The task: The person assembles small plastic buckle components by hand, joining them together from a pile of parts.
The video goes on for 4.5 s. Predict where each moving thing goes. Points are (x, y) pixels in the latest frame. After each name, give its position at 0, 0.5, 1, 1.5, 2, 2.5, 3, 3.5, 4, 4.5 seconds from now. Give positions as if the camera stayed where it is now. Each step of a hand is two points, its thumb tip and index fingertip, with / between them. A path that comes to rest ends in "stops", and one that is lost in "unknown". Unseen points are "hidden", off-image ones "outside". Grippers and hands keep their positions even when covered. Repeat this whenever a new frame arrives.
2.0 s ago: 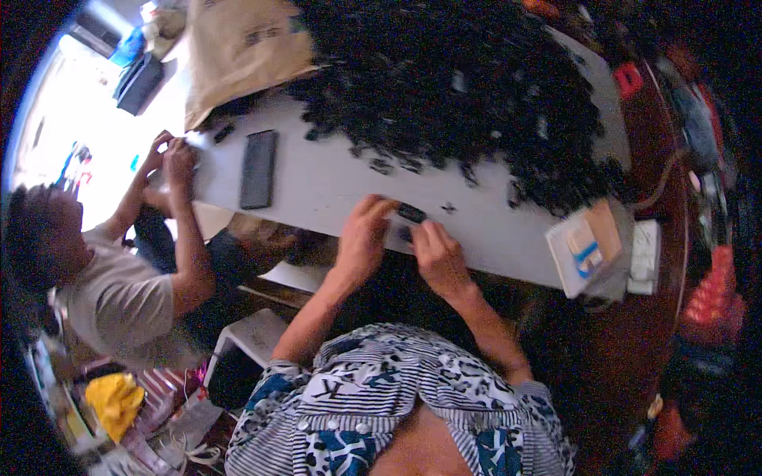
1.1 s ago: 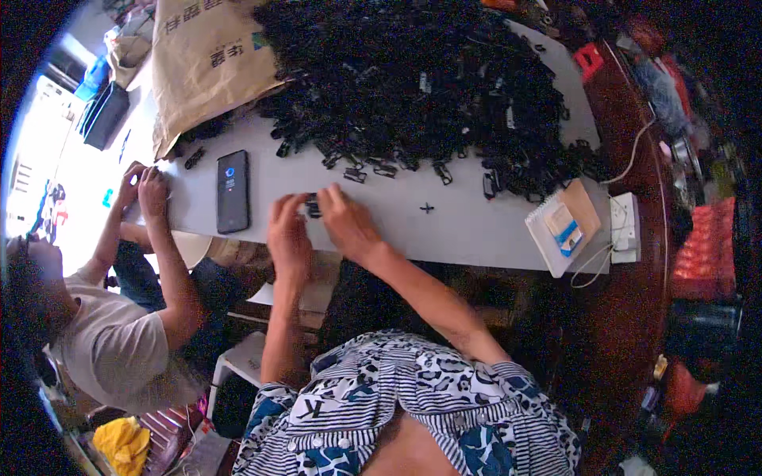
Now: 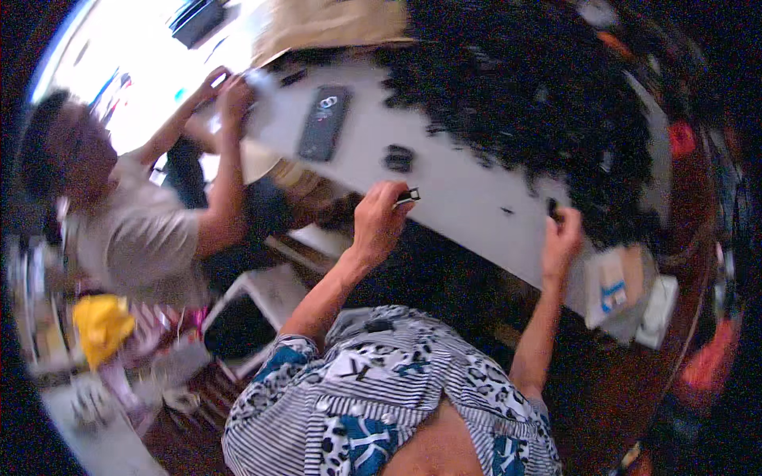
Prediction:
black buckle frame: (407, 196) (400, 243) (511, 234) (506, 223) (464, 194) (447, 171) stops
black buckle shell: (554, 211) (511, 213) (527, 240) (510, 225) (466, 195) (449, 172) stops
black buckle frame: hidden hidden hidden hidden hidden hidden (493, 169) (484, 169) (521, 209) (533, 210)
black buckle shell: hidden hidden hidden hidden hidden hidden hidden (577, 216) (550, 216) (538, 216)
black buckle frame: (537, 183) (537, 183) (537, 183) (537, 183) (537, 183) (541, 182) (540, 219) stops
left hand: (404, 204)/(401, 188) (394, 236)/(395, 221) (487, 237)/(497, 222) (485, 229)/(493, 213) (437, 196)/(447, 180) (430, 195)/(443, 183) (463, 170)/(470, 162) (459, 171)/(469, 154) (504, 192)/(505, 191) (502, 205)/(508, 192)
right hand: (549, 219)/(559, 207) (498, 217)/(509, 194) (495, 240)/(510, 222) (487, 232)/(498, 217) (461, 201)/(461, 193) (523, 186)/(536, 179) (530, 217)/(540, 210) (554, 217)/(562, 214) (538, 209)/(525, 202) (505, 219)/(518, 201)

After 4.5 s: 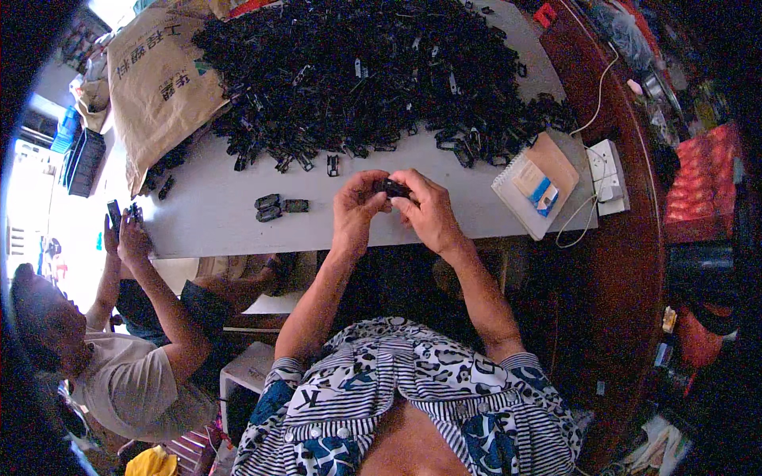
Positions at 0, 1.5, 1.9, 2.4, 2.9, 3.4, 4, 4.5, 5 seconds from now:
black buckle frame: (387, 187) (395, 211) (379, 212) (342, 207) stops
black buckle shell: (395, 188) (402, 212) (385, 213) (343, 207) stops
black buckle shell: hidden hidden hidden hidden hidden (440, 150) (431, 180) (423, 182) (427, 188)
left hand: (383, 191)/(383, 176) (390, 220)/(391, 197) (370, 221)/(370, 198) (325, 222)/(331, 204) (383, 201)/(389, 178) (396, 198)/(400, 181) (389, 209)/(396, 191) (416, 206)/(410, 176) (378, 203)/(383, 171)
right hand: (392, 202)/(394, 179) (393, 220)/(394, 198) (382, 224)/(386, 202) (373, 213)/(372, 199) (411, 197)/(413, 186) (449, 155)/(452, 145) (425, 188)/(423, 163) (420, 191)/(422, 173) (427, 198)/(430, 177)

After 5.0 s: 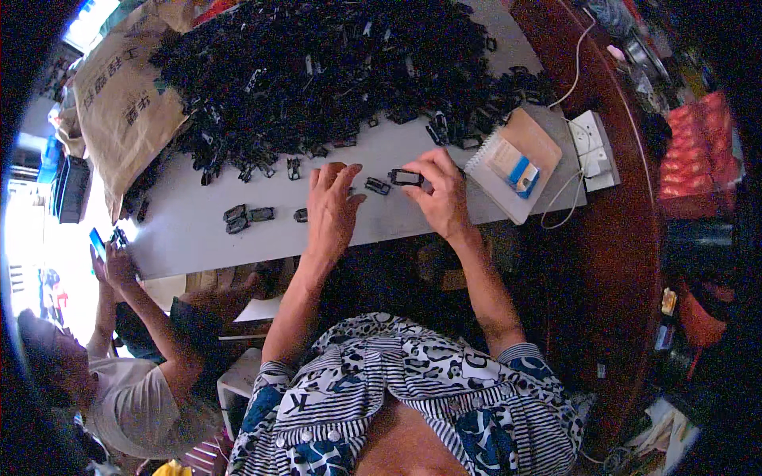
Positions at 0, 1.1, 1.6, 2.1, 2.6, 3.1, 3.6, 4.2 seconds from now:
black plastic buckle: (235, 212) (235, 212) (235, 212) (235, 215) (243, 212) (240, 215) (239, 220) (206, 211)
black plastic buckle: (237, 225) (237, 225) (237, 225) (238, 226) (243, 226) (236, 225) (235, 232) (200, 219)
black buckle frame: (261, 214) (261, 214) (261, 214) (261, 214) (261, 214) (268, 210) (248, 218) (212, 212)
black buckle shell: (262, 214) (262, 214) (262, 214) (262, 214) (262, 214) (266, 211) (243, 219) (210, 212)
black buckle frame: (301, 215) (309, 215) (310, 213) (300, 203) (276, 195) (277, 197) (259, 203) (217, 204)
black buckle shell: (302, 215) (309, 214) (308, 214) (297, 204) (271, 197) (269, 200) (249, 207) (211, 205)
black buckle shell: (406, 177) (378, 183) (327, 191) (310, 189) (286, 181) (286, 183) (270, 191) (223, 196)
left hand: (358, 198)/(358, 165) (311, 224)/(309, 204) (325, 235)/(325, 215) (268, 232)/(256, 208) (256, 229)/(258, 201) (264, 233)/(270, 202) (266, 241)/(244, 213) (225, 229)/(204, 206)
right hand: (407, 188)/(408, 166) (387, 195)/(386, 175) (343, 200)/(347, 181) (328, 209)/(330, 182) (304, 197)/(308, 170) (301, 211)/(307, 172) (285, 219)/(289, 176) (238, 217)/(242, 189)

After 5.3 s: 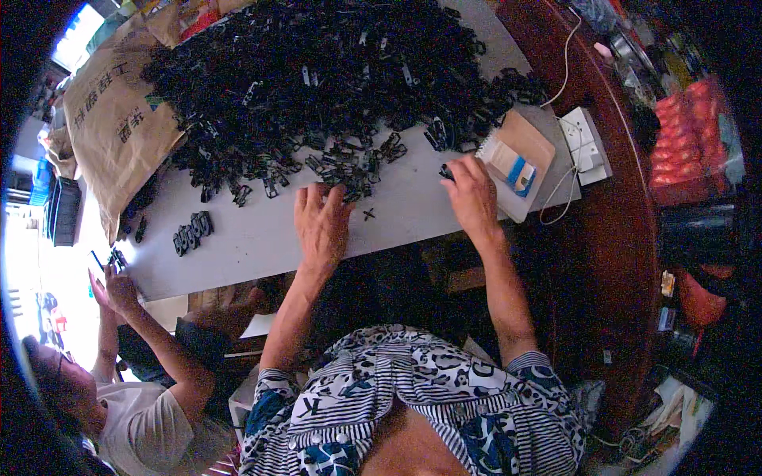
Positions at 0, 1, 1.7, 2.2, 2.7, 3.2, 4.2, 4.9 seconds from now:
black buckle shell: (449, 173) (419, 174) (429, 174) (420, 202) (356, 219) (350, 225) (361, 225) (361, 225)
black buckle frame: hidden (317, 194) (339, 220) (350, 223) (350, 222) (348, 225) (361, 225) (361, 225)
black buckle shell: hidden hidden hidden hidden hidden hidden (445, 141) (429, 163)
left hand: (343, 206)/(343, 188) (321, 204)/(322, 199) (340, 233)/(338, 212) (348, 236)/(342, 213) (353, 235)/(348, 214) (355, 236)/(350, 215) (343, 182)/(344, 170) (345, 190)/(354, 179)
right hand: (448, 183)/(450, 164) (426, 187)/(428, 163) (443, 184)/(429, 170) (425, 214)/(420, 198) (374, 228)/(367, 210) (377, 231)/(366, 216) (449, 148)/(454, 137) (449, 161)/(434, 144)

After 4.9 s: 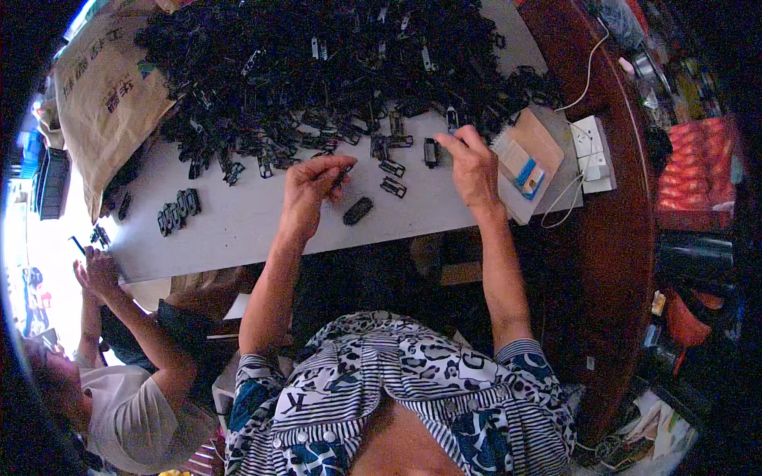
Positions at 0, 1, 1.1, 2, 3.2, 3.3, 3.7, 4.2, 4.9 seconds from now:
black buckle frame: (341, 175) (348, 175) (351, 178) (356, 170) (345, 181) (345, 182) (355, 191) stops
black buckle shell: (431, 151) (415, 157) (428, 146) (371, 171) (351, 179) (351, 180) (355, 191) stops
black buckle frame: hidden hidden hidden hidden hidden hidden hidden (332, 151) (356, 170)
left hand: (342, 171)/(352, 161) (348, 178)/(354, 162) (351, 181)/(357, 165) (358, 179)/(355, 170) (347, 190)/(344, 171) (347, 191)/(344, 172) (311, 180)/(305, 159) (323, 163)/(322, 139) (345, 178)/(347, 159)
right hand: (452, 152)/(439, 132) (424, 148)/(410, 141) (439, 140)/(425, 133) (373, 174)/(374, 158) (369, 184)/(363, 169) (370, 187)/(363, 172) (405, 182)/(397, 163) (418, 169)/(421, 155) (456, 140)/(442, 123)

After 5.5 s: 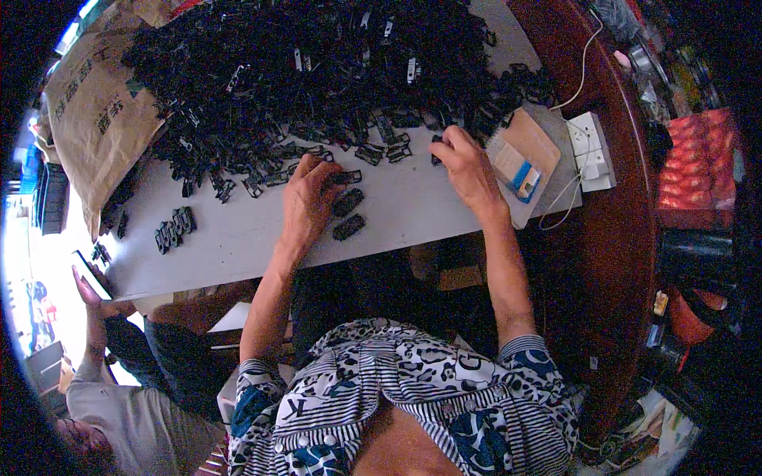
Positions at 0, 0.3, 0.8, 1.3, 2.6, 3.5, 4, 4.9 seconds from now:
black buckle shell: (348, 227) (348, 227) (348, 227) (348, 227) (260, 234) hidden hidden hidden
black buckle frame: (348, 227) (348, 227) (348, 227) (348, 227) (264, 231) (206, 208) (201, 214) (201, 214)
black buckle frame: (348, 202) (348, 202) (348, 202) (348, 202) (265, 226) (203, 221) stops
black buckle shell: (348, 202) (348, 202) (348, 202) (348, 202) (265, 226) (203, 221) stops
black buckle frame: (346, 177) (342, 177) (335, 178) (329, 179) (267, 223) (212, 217) stops
black buckle shell: (437, 150) (432, 159) (344, 174) (333, 179) (267, 223) (212, 217) stops
left hand: (338, 187)/(336, 169) (336, 188)/(335, 168) (338, 189)/(338, 170) (338, 187)/(335, 168) (270, 238)/(264, 218) (224, 223)/(219, 206) (254, 208)/(245, 183) (271, 202)/(280, 182)
right hand: (446, 155)/(434, 144) (436, 167)/(442, 158) (367, 182)/(356, 161) (363, 173)/(361, 173) (304, 220)/(307, 208) (259, 178)/(252, 174) (308, 192)/(304, 186) (429, 136)/(432, 128)

